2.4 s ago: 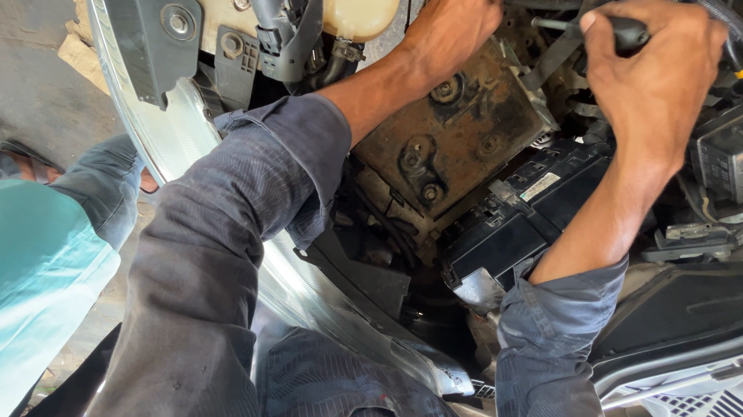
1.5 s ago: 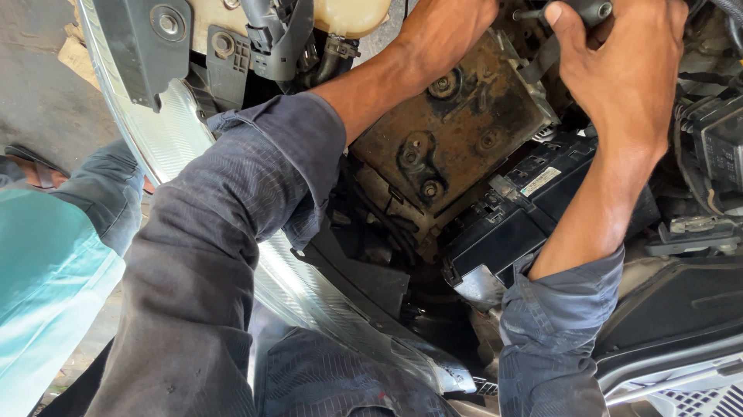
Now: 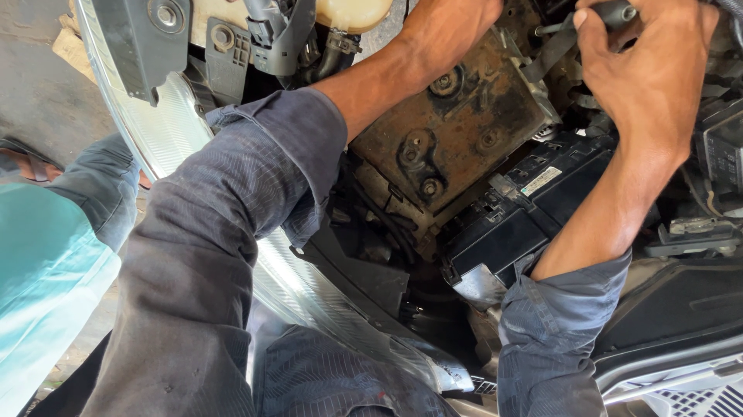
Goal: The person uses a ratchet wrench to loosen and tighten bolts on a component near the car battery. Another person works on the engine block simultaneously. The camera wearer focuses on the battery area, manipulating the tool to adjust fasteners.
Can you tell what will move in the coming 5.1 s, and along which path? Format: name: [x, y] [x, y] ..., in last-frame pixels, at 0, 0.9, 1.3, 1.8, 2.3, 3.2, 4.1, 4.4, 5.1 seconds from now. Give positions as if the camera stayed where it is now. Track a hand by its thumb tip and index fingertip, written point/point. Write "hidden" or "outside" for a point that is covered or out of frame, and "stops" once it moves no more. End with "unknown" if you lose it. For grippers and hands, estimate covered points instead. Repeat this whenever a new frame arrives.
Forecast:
grey-handled socket driver: [594, 19] [583, 17] [570, 41] [551, 12] outside outside outside outside [605, 3]
left hand: [450, 3]/[454, 10] [459, 7]/[466, 11] [482, 7]/outside [468, 18]/outside [473, 50]/outside [523, 62]/[519, 31] [452, 42]/[478, 1] [458, 40]/[474, 9] [465, 38]/[484, 2]
right hand: [604, 33]/[606, 18] [613, 0]/[612, 22] [532, 24]/[546, 15] [524, 9]/outside outside outside outside outside outside

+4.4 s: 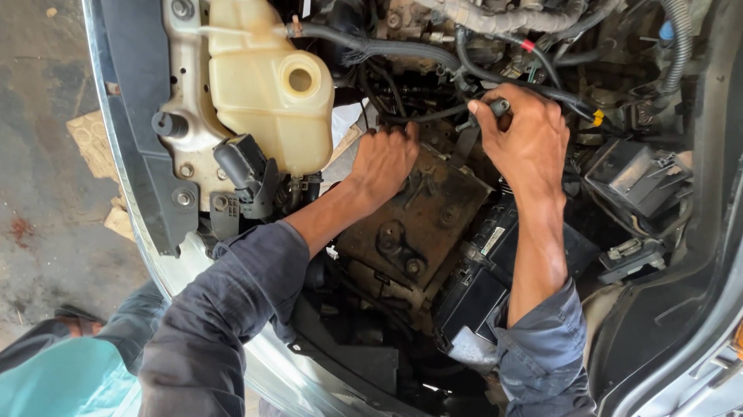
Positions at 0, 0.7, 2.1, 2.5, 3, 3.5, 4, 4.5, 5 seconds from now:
grey-handled socket driver: [485, 114] [481, 118] [471, 123] [462, 115] [466, 115] [487, 115] [484, 114] [485, 117] [492, 122]
left hand: [404, 153]/[409, 130] [407, 152]/[413, 126] [411, 152]/[420, 123] [416, 150]/[423, 121] [423, 148]/[425, 125] [412, 153]/[419, 131] [413, 153]/[416, 137] [408, 158]/[415, 145] [428, 145]/[429, 144]
right hand: [472, 103]/[486, 100] [468, 111]/[481, 104] [460, 125]/[470, 112] [460, 118]/[468, 103] [467, 118]/[472, 105] [481, 118]/[487, 112] [480, 118]/[485, 109] [481, 119]/[489, 114] [483, 116]/[498, 122]

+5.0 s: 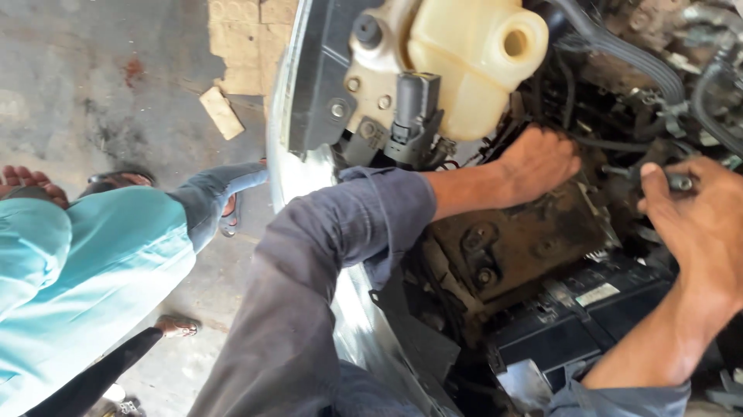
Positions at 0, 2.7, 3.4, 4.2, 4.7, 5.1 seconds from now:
grey-handled socket driver: [652, 177] hidden [637, 151] [662, 157] [673, 150] [676, 153]
left hand: [559, 168]/[559, 167] [522, 136]/[531, 130] [521, 147]/[541, 132] [581, 156]/[600, 131] [589, 148]/[610, 124] [590, 159]/[589, 143]
right hand: [648, 167]/[658, 180] [598, 144]/[586, 144] [633, 146]/[619, 148] [665, 153]/[653, 146] outside/[693, 161] [730, 138]/[682, 147]

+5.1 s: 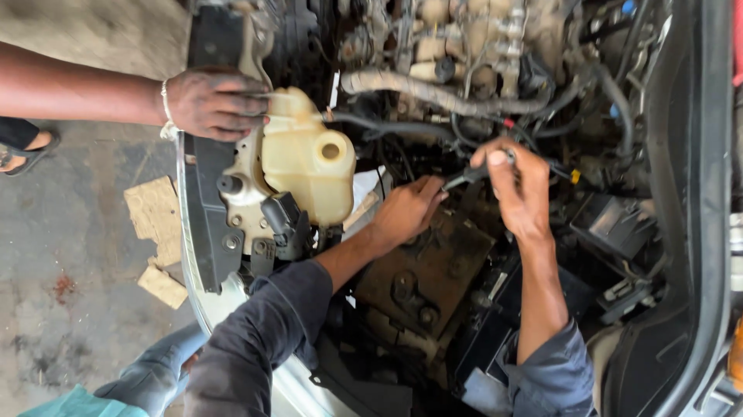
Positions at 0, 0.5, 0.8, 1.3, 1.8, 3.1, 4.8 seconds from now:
grey-handled socket driver: [476, 173] [516, 155] [509, 152] [508, 152] [527, 151] [506, 152] [530, 117]
left hand: [444, 196]/[437, 186] [420, 226]/[431, 197] [423, 227]/[435, 195] [425, 224]/[439, 195] [424, 224]/[437, 197] [427, 220]/[442, 196] [473, 161]/[468, 159]
right hand: [493, 153]/[480, 167] [528, 140]/[525, 150] [518, 135]/[517, 146] [516, 134]/[517, 151] [538, 135]/[538, 146] [513, 136]/[514, 149] [578, 132]/[564, 122]

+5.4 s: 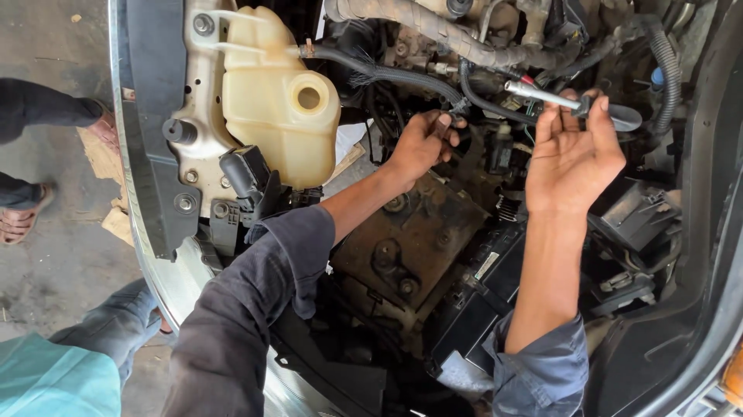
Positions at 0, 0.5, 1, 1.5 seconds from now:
left hand: [451, 112]/[462, 129] [456, 126]/[458, 130] [464, 122]/[441, 135] [461, 123]/[440, 141]

